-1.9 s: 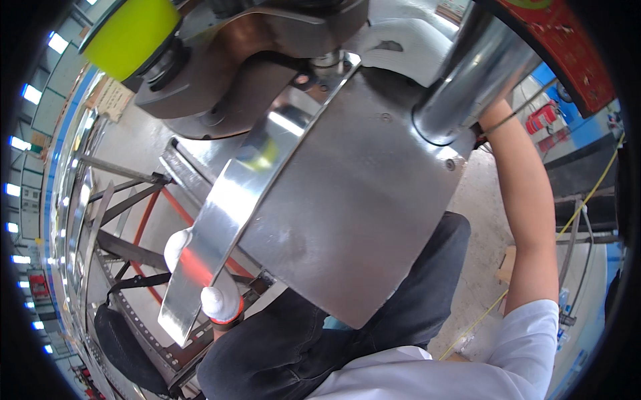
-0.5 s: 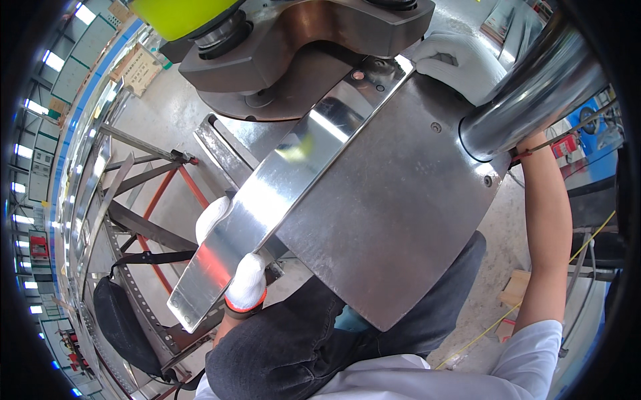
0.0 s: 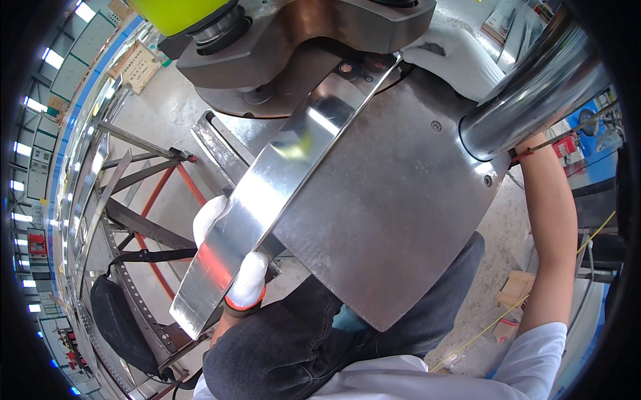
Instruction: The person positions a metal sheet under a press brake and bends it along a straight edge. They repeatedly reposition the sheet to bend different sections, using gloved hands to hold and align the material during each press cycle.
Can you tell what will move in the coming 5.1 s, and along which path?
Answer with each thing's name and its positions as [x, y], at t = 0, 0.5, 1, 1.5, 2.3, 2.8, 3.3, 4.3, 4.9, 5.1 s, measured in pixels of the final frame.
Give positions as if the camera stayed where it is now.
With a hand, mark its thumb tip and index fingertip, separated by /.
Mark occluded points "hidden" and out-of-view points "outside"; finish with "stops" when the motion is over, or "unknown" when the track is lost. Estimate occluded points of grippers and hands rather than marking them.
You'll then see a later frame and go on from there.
left hand: [259, 259]/[215, 198] [269, 239]/[219, 187] [271, 236]/[222, 187] [272, 236]/[221, 188] [270, 236]/[220, 188] [270, 236]/[220, 190] [272, 238]/[220, 188] [257, 256]/[207, 201] [255, 264]/[209, 205] [251, 267]/[204, 212]
right hand: [407, 51]/[407, 47] [405, 54]/[399, 46] [415, 46]/[403, 37] [402, 49]/[399, 43] [405, 50]/[405, 48] [421, 40]/[410, 31] [421, 37]/[408, 24] [422, 38]/[410, 30] [427, 41]/[417, 32] [414, 39]/[402, 29]

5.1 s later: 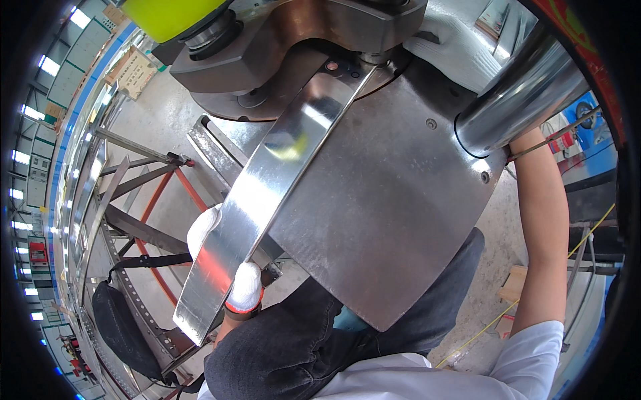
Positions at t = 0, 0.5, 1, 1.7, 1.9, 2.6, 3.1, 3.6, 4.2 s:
long shiny metal strip: [268, 176] [271, 175] [271, 172] [277, 165] [280, 163] stops
left hand: [251, 268]/[204, 213] [253, 265]/[203, 214] [239, 262]/[204, 210] [262, 236]/[216, 187] [267, 231]/[220, 178] [259, 232]/[216, 182] stops
right hand: [412, 38]/[399, 27] [414, 42]/[405, 31] [415, 43]/[405, 33] [419, 46]/[410, 36] [415, 41]/[405, 31] [417, 34]/[410, 28] stops

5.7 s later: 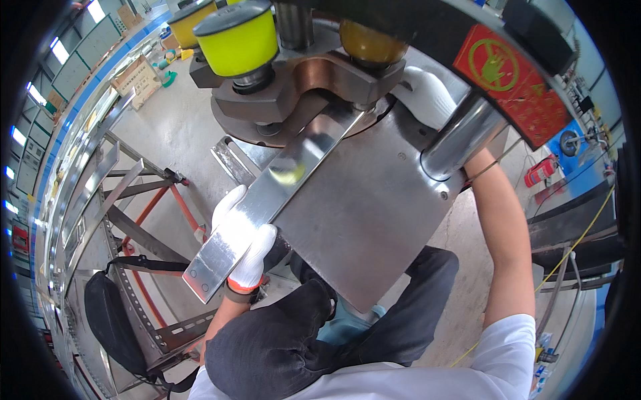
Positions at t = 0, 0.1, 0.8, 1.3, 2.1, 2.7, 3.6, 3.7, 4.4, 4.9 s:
long shiny metal strip: [279, 183] [277, 182] [278, 177] [283, 169] [254, 178] [270, 220] [375, 246] [401, 244] [412, 231] [408, 228]
left hand: [275, 228]/[234, 190] [273, 226]/[234, 189] [262, 222]/[235, 188] [252, 224]/[226, 187] [215, 213]/[207, 192] [145, 238]/[163, 236] [304, 182]/[314, 176] [329, 199]/[329, 173] [374, 210]/[364, 147] [375, 214]/[368, 149]
right hand: [395, 87]/[392, 79] [397, 86]/[392, 78] [530, 164]/[523, 148] [466, 228]/[457, 211] [441, 258]/[433, 246] [426, 269]/[412, 252] [437, 360]/[447, 317] [448, 360]/[460, 319] [456, 296]/[422, 290] [431, 296]/[393, 288]

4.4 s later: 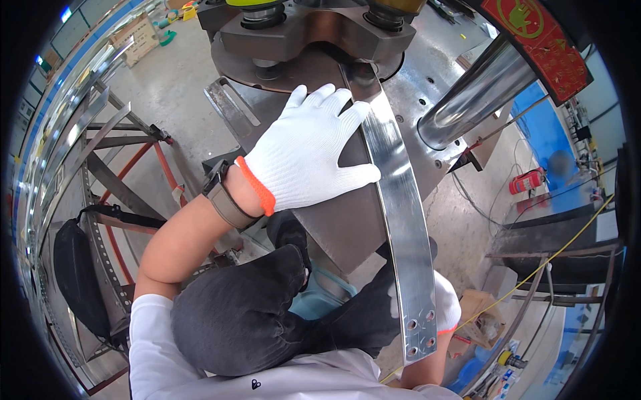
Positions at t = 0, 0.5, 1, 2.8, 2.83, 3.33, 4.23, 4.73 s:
long shiny metal strip: [401, 198] [399, 190] [399, 191] [399, 190] [399, 190] [399, 190] [400, 191] [401, 181]
right hand: [439, 276]/[403, 267] [417, 267]/[376, 255] [414, 263]/[377, 256] [414, 261]/[378, 254] [414, 261]/[378, 254] [414, 260]/[378, 255] [413, 262]/[377, 255] [415, 260]/[387, 258]

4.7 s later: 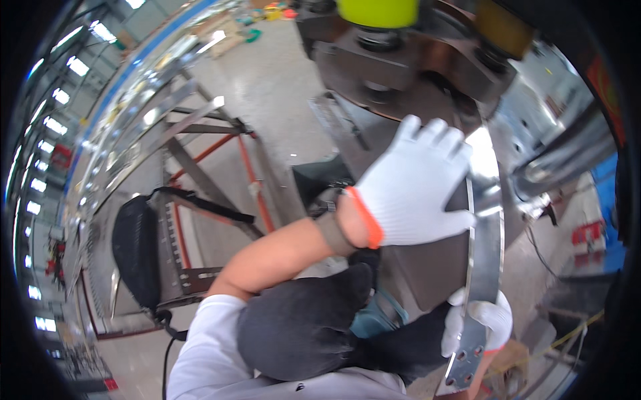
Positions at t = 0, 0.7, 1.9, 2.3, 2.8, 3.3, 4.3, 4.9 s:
right hand: [480, 307]/[455, 299] [481, 306]/[459, 295] [476, 310]/[447, 296] [479, 310]/[446, 294] [478, 336]/[446, 295] [476, 337]/[444, 296] [469, 340]/[442, 298] [465, 342]/[444, 296]

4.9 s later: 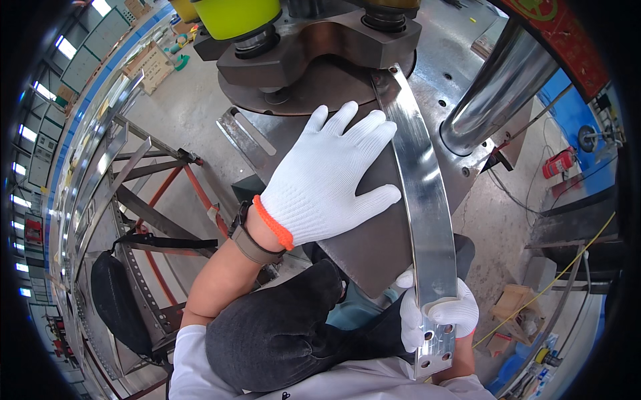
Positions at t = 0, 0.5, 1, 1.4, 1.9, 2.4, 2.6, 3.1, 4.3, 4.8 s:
right hand: [439, 315]/[402, 274] [439, 313]/[401, 274] [440, 313]/[401, 275] [441, 312]/[400, 275] [441, 312]/[400, 276] [441, 311]/[401, 275] [441, 311]/[400, 273] [439, 312]/[400, 275] [454, 337]/[399, 289] [443, 337]/[397, 282]

